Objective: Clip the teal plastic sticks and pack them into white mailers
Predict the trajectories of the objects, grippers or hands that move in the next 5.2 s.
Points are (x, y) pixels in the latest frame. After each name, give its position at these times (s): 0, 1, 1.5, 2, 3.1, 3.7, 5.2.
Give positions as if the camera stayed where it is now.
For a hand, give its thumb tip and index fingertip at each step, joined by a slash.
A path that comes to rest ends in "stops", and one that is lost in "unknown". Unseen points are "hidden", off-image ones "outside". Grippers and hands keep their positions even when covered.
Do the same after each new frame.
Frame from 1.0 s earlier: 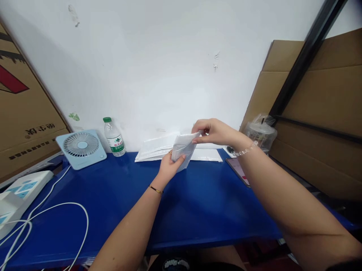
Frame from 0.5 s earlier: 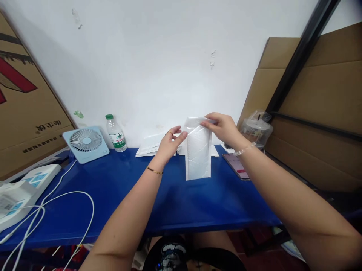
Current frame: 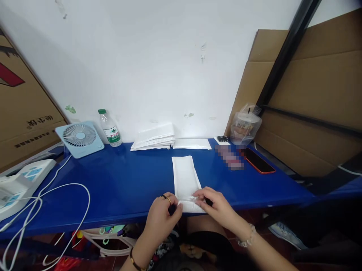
white bubble mailer: (187, 183) (185, 169) (192, 140) stops
white bubble mailer: (154, 132) (154, 132) (154, 132) (146, 126) (179, 127) (149, 132) (135, 166)
bunch of teal plastic sticks: hidden hidden hidden hidden (192, 159) (185, 152) (193, 168)
left hand: (180, 203)/(177, 211) (176, 211)/(175, 193) (174, 208)/(178, 202) (171, 200)/(170, 188) (184, 133)/(172, 126) (153, 131)/(148, 127) (196, 172)/(188, 157)
right hand: (198, 200)/(195, 198) (205, 179)/(199, 178) (207, 137)/(210, 138) (168, 130)/(170, 130) (192, 149)/(188, 149) (193, 143)/(194, 151) (201, 170)/(196, 156)

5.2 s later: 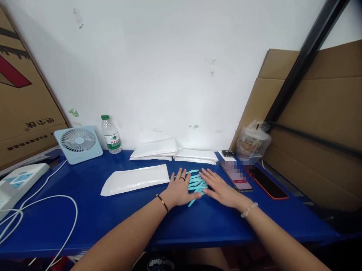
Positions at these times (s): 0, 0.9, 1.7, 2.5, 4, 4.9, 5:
bunch of teal plastic sticks: (196, 185) (188, 184) stops
left hand: (200, 193)/(191, 173) (180, 174)/(181, 175) (182, 178)/(181, 179) (186, 179)/(183, 179) (187, 178)/(186, 181) (191, 182)/(190, 184) (188, 180)/(187, 182)
right hand: (206, 190)/(200, 173) (199, 174)/(200, 174) (204, 177)/(206, 176) (202, 177)/(204, 176) (207, 178)/(209, 177) (201, 181)/(203, 180) (203, 179)/(205, 179)

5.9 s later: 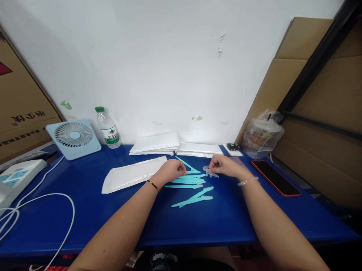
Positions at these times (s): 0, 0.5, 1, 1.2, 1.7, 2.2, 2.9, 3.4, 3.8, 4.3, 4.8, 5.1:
teal plastic stick: (192, 202) (192, 202) (192, 202) (192, 202) (192, 202) (192, 202) (189, 182) (190, 167) (189, 161) (191, 163) (190, 161) (190, 165)
teal plastic stick: (197, 196) (197, 196) (197, 196) (197, 196) (195, 197) (191, 171) hidden hidden hidden hidden hidden hidden
clear plastic cap: hidden hidden hidden hidden hidden hidden hidden (198, 167) (208, 156) (202, 161) (206, 155) (198, 163)
left hand: (186, 173)/(185, 173) (191, 190)/(192, 167) (195, 180)/(193, 174) (191, 171)/(189, 174) (192, 179)/(193, 173) (191, 173)/(191, 174) (194, 191)/(195, 178) (192, 170)/(191, 164) (188, 164)/(189, 171) (190, 164)/(190, 173) (188, 163)/(188, 172) (190, 166)/(190, 174)
right hand: (209, 171)/(211, 170) (198, 189)/(199, 187) (208, 172)/(207, 173) (209, 170)/(208, 172) (209, 192)/(207, 189) (211, 172)/(214, 173) (204, 189)/(205, 186) (199, 168)/(197, 166) (211, 156)/(209, 158) (204, 159)/(201, 161) (209, 158)/(208, 155) (201, 165)/(198, 163)

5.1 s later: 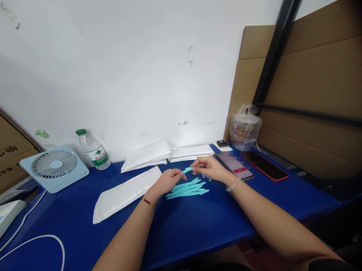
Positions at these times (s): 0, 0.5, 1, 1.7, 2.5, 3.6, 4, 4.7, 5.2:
teal plastic stick: hidden hidden hidden (187, 174) (186, 175) (184, 165) (186, 168) hidden hidden
left hand: (184, 172)/(186, 180) (184, 178)/(183, 172) (187, 179)/(183, 183) (184, 174)/(182, 178) (184, 182)/(182, 183) (181, 168)/(182, 169) (182, 171)/(183, 170) (186, 183)/(186, 183) (186, 186)/(186, 186)
right hand: (194, 169)/(191, 168) (195, 169)/(197, 168) (202, 168)/(202, 168) (196, 172)/(194, 171) (203, 176)/(202, 175) (197, 160)/(199, 161) (199, 161)/(199, 163) (200, 166)/(201, 167) (201, 169)/(199, 170)

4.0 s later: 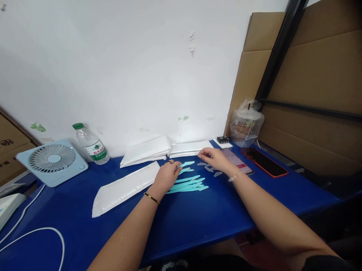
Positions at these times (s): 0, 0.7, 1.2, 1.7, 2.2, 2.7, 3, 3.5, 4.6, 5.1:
teal plastic stick: hidden hidden hidden hidden hidden (190, 186) (189, 178) (186, 169) (182, 172) hidden
clear plastic cap: hidden hidden hidden hidden hidden (205, 169) (201, 166) (195, 163) hidden hidden
left hand: (181, 167)/(182, 166) (185, 178)/(185, 178) (185, 182)/(185, 181) (182, 177)/(182, 180) (182, 177)/(183, 180) (188, 189)/(185, 187) (187, 178)/(184, 179) (185, 173)/(183, 174) (183, 175)/(182, 172) (184, 179)/(184, 182)
right hand: (199, 157)/(198, 159) (200, 162)/(200, 163) (201, 165)/(199, 166) (203, 171)/(198, 173) (198, 174)/(193, 176) (209, 172)/(210, 171) (203, 167)/(202, 166) (196, 162)/(196, 160) (208, 167)/(209, 168) (207, 172)/(209, 172)

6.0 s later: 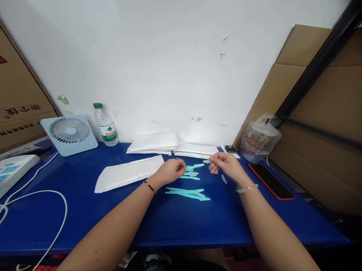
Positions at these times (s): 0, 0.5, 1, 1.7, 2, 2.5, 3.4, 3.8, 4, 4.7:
teal plastic stick: hidden hidden (193, 189) (192, 174) (189, 173) hidden hidden hidden hidden hidden
teal plastic stick: hidden hidden hidden hidden hidden (193, 190) (192, 165) (193, 167) (192, 169) hidden
clear plastic cap: hidden hidden hidden hidden hidden (208, 165) (206, 160) (203, 165) (200, 168) hidden
left hand: (186, 169)/(184, 173) (183, 170)/(181, 175) (189, 189)/(187, 190) (188, 174)/(185, 179) (185, 173)/(184, 175) (188, 196)/(188, 189) (186, 166)/(184, 170) (187, 167)/(185, 171) (187, 168)/(186, 172) (187, 193)/(186, 191)
right hand: (210, 158)/(212, 163) (210, 164)/(213, 167) (211, 166)/(209, 167) (202, 175)/(199, 175) (213, 162)/(210, 162) (210, 168)/(207, 164) (211, 162)/(210, 161) (207, 166)/(206, 164) (205, 168)/(203, 165) (228, 182)/(224, 177)

